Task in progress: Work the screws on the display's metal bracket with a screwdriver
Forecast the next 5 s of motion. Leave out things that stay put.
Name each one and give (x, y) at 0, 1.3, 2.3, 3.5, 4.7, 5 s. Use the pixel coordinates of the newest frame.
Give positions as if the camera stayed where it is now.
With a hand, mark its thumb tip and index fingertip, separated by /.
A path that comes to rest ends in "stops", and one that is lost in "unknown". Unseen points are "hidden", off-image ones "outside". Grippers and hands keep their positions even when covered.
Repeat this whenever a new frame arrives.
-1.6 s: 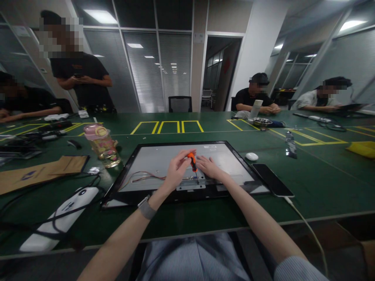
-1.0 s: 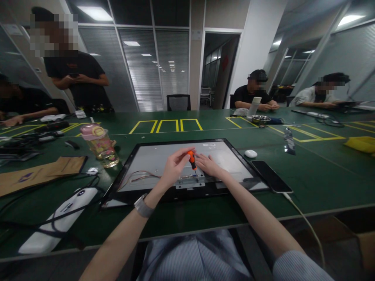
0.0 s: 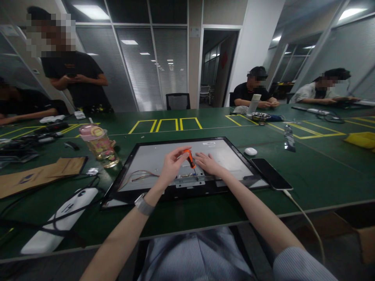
orange and black screwdriver: (192, 163) (190, 164) (190, 163) (184, 157) (180, 163) (177, 160)
left hand: (189, 154)/(191, 148) (187, 152)/(189, 149) (187, 153)/(190, 149) (180, 148)/(179, 137) (183, 152)/(185, 150) (175, 146)/(179, 145)

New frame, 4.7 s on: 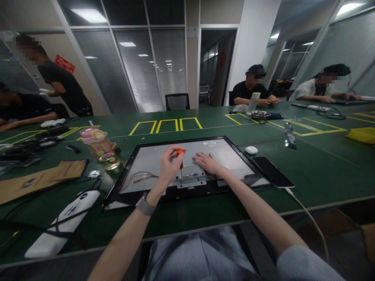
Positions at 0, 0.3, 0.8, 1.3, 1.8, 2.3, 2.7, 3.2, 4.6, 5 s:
left hand: (184, 153)/(185, 150) (176, 147)/(179, 146) (172, 151)/(176, 149) (174, 152)/(177, 152) (176, 153)/(179, 148) (175, 153)/(178, 150) (173, 151)/(178, 150) (175, 153)/(178, 150) (169, 150)/(175, 150) (171, 151)/(177, 149)

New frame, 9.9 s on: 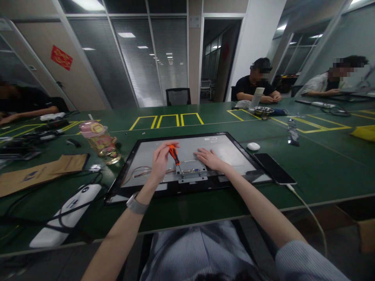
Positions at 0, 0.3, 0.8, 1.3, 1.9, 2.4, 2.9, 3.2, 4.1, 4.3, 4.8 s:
left hand: (170, 146)/(178, 144) (173, 146)/(177, 144) (171, 145)/(177, 144) (171, 145)/(177, 144) (173, 146)/(178, 146) (174, 146)/(178, 146) (174, 146)/(177, 147) (172, 144)/(177, 143) (178, 149)/(178, 144) (172, 146)/(178, 143) (172, 146)/(178, 143)

